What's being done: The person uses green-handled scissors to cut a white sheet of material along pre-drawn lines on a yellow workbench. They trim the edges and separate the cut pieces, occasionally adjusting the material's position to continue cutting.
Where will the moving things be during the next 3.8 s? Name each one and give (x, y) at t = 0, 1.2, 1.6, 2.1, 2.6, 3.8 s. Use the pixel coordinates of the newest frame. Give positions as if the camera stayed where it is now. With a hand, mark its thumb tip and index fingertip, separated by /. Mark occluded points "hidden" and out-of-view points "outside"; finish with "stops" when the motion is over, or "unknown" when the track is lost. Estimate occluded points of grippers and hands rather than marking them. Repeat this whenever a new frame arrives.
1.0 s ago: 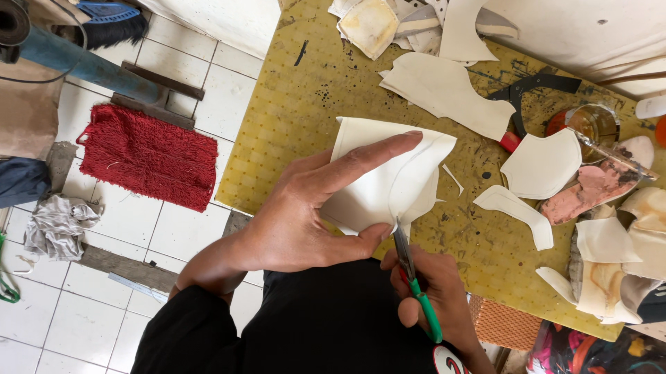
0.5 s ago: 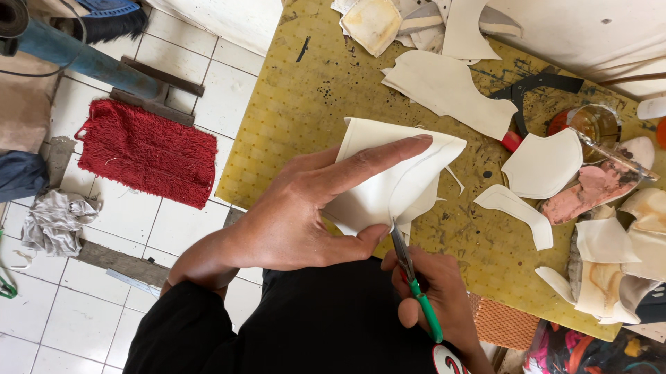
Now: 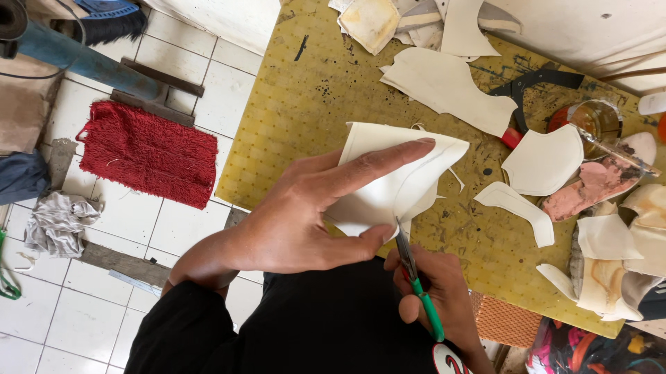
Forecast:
green-handled scissors: (414, 282) (419, 284) (421, 286) (420, 288) (421, 289) (426, 289)
left hand: (387, 228)/(417, 156) (403, 235)/(429, 162) (405, 227)/(423, 167) (399, 231)/(416, 171) (402, 235)/(415, 169) (409, 238)/(418, 166)
right hand: (411, 313)/(391, 282) (418, 315)/(393, 284) (419, 313)/(395, 286) (418, 316)/(394, 286) (420, 317)/(396, 289) (427, 320)/(395, 287)

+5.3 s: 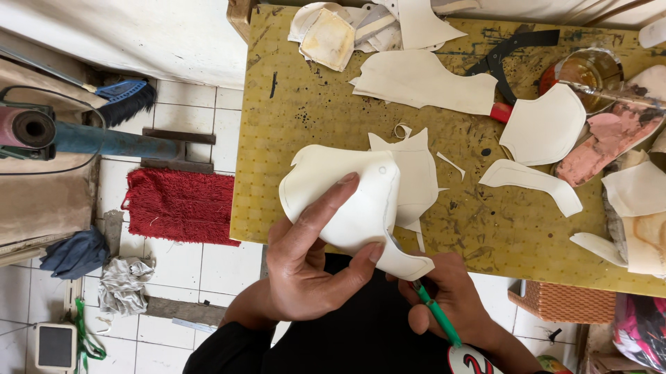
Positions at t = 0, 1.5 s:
right hand: (419, 324)/(395, 293) (424, 319)/(416, 303)

